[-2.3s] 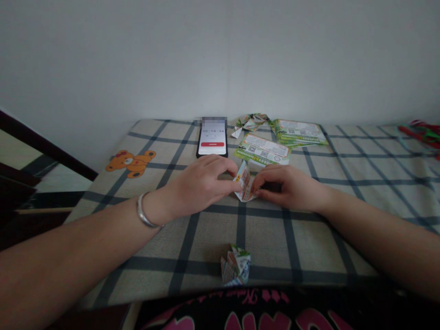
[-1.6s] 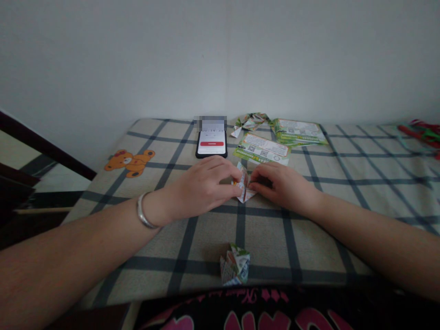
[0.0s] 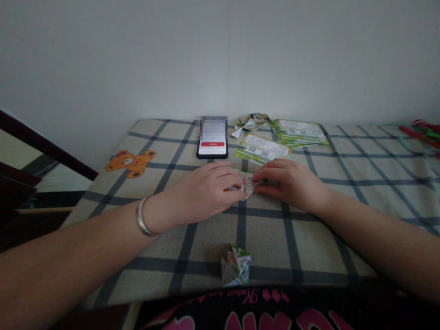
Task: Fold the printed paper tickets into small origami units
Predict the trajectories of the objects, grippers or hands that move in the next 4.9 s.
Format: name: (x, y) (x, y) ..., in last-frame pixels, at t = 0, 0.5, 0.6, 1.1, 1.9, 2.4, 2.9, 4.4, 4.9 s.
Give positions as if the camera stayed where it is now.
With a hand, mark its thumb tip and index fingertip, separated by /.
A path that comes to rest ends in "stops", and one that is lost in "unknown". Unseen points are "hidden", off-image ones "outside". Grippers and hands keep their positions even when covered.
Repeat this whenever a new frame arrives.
left hand: (237, 198)/(245, 196) (234, 198)/(244, 195) (235, 199)/(245, 195) (232, 201)/(249, 193) (233, 204)/(245, 197) (234, 209)/(245, 198) (235, 214)/(242, 200) (230, 212)/(244, 202) (229, 212)/(245, 202)
right hand: (257, 190)/(252, 183) (257, 184)/(248, 185) (257, 184)/(248, 185) (257, 185)/(247, 185) (257, 196)/(248, 195) (254, 197)/(247, 197) (256, 199)/(248, 197) (270, 186)/(262, 187) (274, 182)/(268, 184)

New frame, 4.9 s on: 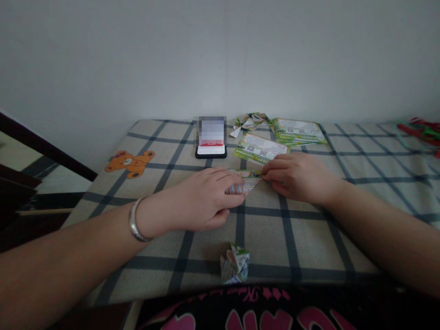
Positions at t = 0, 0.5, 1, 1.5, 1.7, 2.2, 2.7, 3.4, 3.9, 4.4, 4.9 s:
left hand: (228, 211)/(243, 201) (235, 210)/(246, 198) (235, 211)/(245, 199) (239, 196)/(233, 189) (237, 193)/(232, 190) (233, 185)/(229, 191) (231, 184)/(234, 185) (226, 191)/(232, 191) (229, 181)/(237, 165) (231, 187)/(241, 189) (231, 196)/(242, 194)
right hand: (272, 181)/(266, 183) (265, 180)/(259, 178) (261, 184)/(258, 181) (252, 188)/(254, 186) (250, 192)/(251, 188) (253, 184)/(248, 173) (252, 191)/(246, 178) (260, 188)/(248, 182) (255, 184)/(262, 184) (255, 182)/(251, 166) (262, 177)/(257, 175)

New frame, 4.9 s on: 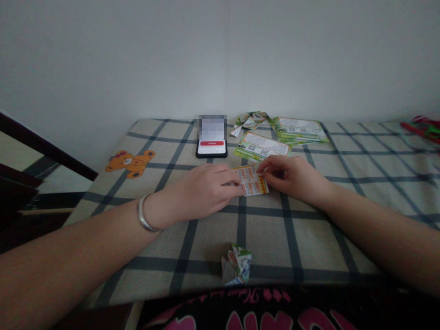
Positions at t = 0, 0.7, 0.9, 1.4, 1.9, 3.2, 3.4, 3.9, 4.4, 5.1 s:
right hand: (264, 177)/(258, 174) (263, 192)/(258, 192) (262, 193)/(258, 193) (259, 187)/(256, 188) (253, 183)/(254, 186) (253, 182)/(254, 177) (255, 192)/(255, 185) (257, 190)/(250, 184) (255, 188)/(255, 184) (256, 188)/(253, 186)

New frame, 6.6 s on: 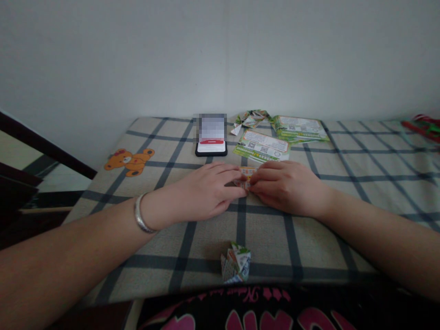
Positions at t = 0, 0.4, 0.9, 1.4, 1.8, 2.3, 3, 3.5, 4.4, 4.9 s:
partly folded printed paper ticket: (246, 178) (248, 178) (249, 178) (246, 178) (248, 177) (247, 177) (249, 176) (246, 178) (247, 186) (249, 193)
left hand: (232, 198)/(244, 194) (232, 198)/(246, 194) (233, 198)/(247, 194) (230, 199)/(245, 195) (229, 198)/(245, 194) (229, 196)/(246, 193) (234, 198)/(246, 194) (231, 191)/(235, 186) (229, 193)/(242, 200) (234, 196)/(242, 202)
right hand: (255, 195)/(253, 193) (265, 185)/(258, 185) (273, 179)/(271, 182) (259, 194)/(254, 193) (270, 180)/(270, 183) (267, 179)/(271, 179) (262, 180)/(252, 166) (259, 187)/(252, 177) (260, 185)/(246, 174) (260, 185)/(246, 174)

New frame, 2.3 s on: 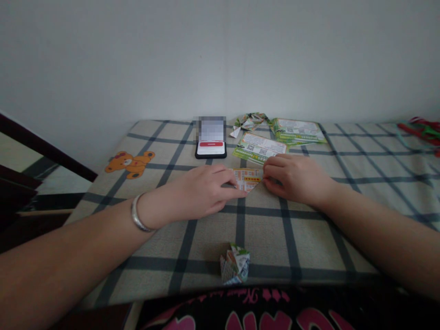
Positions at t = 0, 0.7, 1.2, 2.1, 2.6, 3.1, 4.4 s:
partly folded printed paper ticket: (246, 179) (247, 178) (245, 180) (246, 188) (247, 195) (244, 196) (239, 194)
left hand: (228, 198)/(245, 195) (233, 199)/(245, 195) (231, 192)/(234, 188) (228, 195)/(241, 202) (233, 197)/(241, 204) (230, 194)/(239, 196) (232, 186)/(238, 180)
right hand: (266, 180)/(269, 181) (260, 182)/(251, 168) (257, 189)/(251, 179) (258, 186)/(244, 176) (259, 186)/(245, 176) (259, 190)/(246, 188) (251, 199)/(250, 195)

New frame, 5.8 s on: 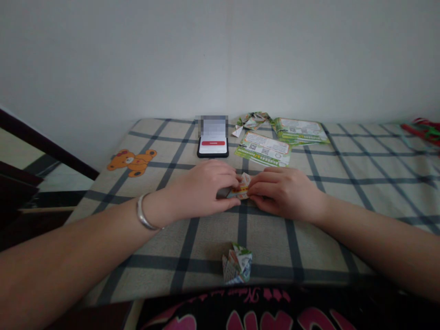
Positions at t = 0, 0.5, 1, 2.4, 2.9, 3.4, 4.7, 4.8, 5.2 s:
left hand: (239, 202)/(240, 189) (235, 195)/(239, 191) (239, 196)/(233, 193) (238, 190)/(230, 189) (236, 190)/(232, 186) (237, 191)/(244, 188) (226, 190)/(234, 196) (225, 189)/(232, 197) (222, 187)/(225, 199)
right hand: (252, 197)/(249, 196) (255, 197)/(252, 192) (253, 191)/(256, 192) (250, 187)/(255, 186) (255, 188)/(257, 185) (261, 186)/(260, 185) (278, 187)/(271, 198) (282, 187)/(272, 197) (287, 185)/(274, 197)

